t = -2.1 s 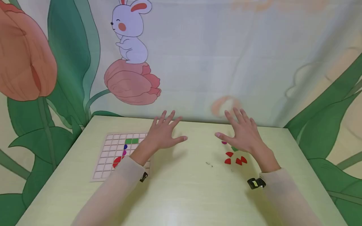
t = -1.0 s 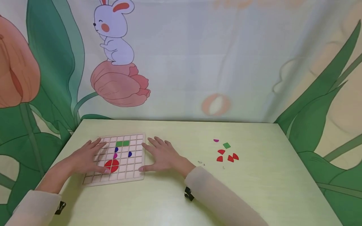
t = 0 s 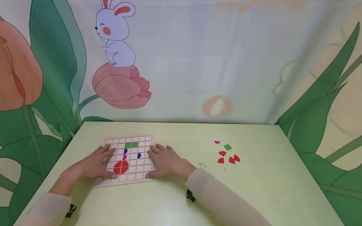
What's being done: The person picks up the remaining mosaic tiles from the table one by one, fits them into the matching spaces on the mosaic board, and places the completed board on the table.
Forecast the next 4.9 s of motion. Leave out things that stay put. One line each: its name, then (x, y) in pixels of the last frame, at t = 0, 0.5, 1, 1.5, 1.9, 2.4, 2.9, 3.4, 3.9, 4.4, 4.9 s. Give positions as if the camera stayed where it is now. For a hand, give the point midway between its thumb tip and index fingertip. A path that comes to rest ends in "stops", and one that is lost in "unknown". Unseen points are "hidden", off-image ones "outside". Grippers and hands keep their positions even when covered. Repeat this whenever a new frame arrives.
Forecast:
wooden grid mosaic board: (126, 160) (159, 158) (180, 159) stops
green square tile: (228, 148) (228, 148) (228, 148) (228, 148) (228, 148) (229, 147) (213, 143) (195, 143) stops
left hand: (122, 159) (152, 156) (172, 155) stops
right hand: (149, 159) (180, 159) (199, 160) (209, 150) (224, 143) (225, 144) (212, 139) (195, 138) (194, 141) (199, 137) (212, 137)

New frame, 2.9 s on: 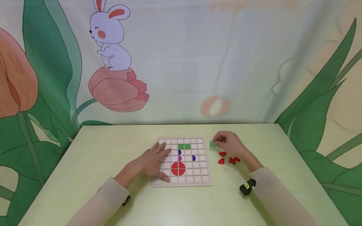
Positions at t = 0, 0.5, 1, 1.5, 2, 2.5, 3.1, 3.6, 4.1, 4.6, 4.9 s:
green square tile: (213, 144) (195, 144) stops
magenta semicircle tile: hidden hidden hidden hidden hidden (216, 142) (217, 143) (215, 141) (208, 142) (201, 144) (198, 150)
right hand: (212, 140) (194, 140) (193, 142) (198, 138) (211, 138) (213, 140) (214, 141) (212, 140) (205, 139) (200, 141) (195, 144)

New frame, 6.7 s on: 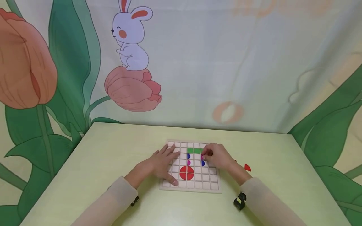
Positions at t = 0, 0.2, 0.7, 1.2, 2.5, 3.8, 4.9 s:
red quarter-circle tile: (233, 161) (233, 161) (233, 161) (233, 161) (224, 166) (203, 164) (199, 169)
right hand: (201, 153) (200, 153) (205, 152) (223, 152) (222, 162) (203, 159) (197, 164)

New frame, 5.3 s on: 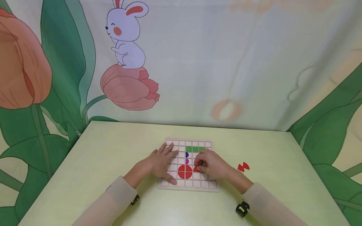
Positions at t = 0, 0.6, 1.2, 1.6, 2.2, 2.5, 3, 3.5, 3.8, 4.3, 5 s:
red quarter-circle tile: (230, 171) (230, 171) (230, 169) (230, 169) (222, 165) (211, 165) (204, 168) stops
right hand: (195, 164) (221, 154) (225, 166) (225, 166) (218, 160) (208, 161) (201, 162) (200, 163) (200, 163) (200, 164) (217, 156)

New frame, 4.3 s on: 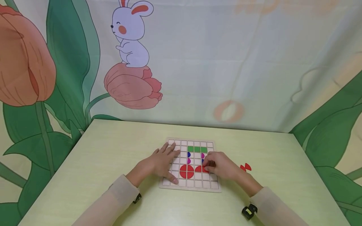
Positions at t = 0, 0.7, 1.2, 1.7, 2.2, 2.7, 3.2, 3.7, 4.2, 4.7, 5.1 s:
red quarter-circle tile: (243, 168) (243, 168) (243, 168) (241, 167) (241, 166) (242, 166) (231, 165) (213, 167) (205, 176) stops
right hand: (202, 164) (219, 156) (238, 161) (236, 164) (235, 164) (235, 163) (227, 161) (211, 163) (204, 170) stops

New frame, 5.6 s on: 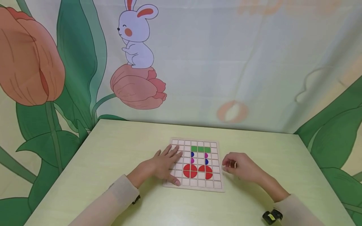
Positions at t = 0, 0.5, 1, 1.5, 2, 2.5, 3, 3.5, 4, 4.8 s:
right hand: (220, 164) (208, 171) (206, 171) (207, 171) (206, 171) (230, 159) (246, 163) (246, 162) (246, 160) (242, 161)

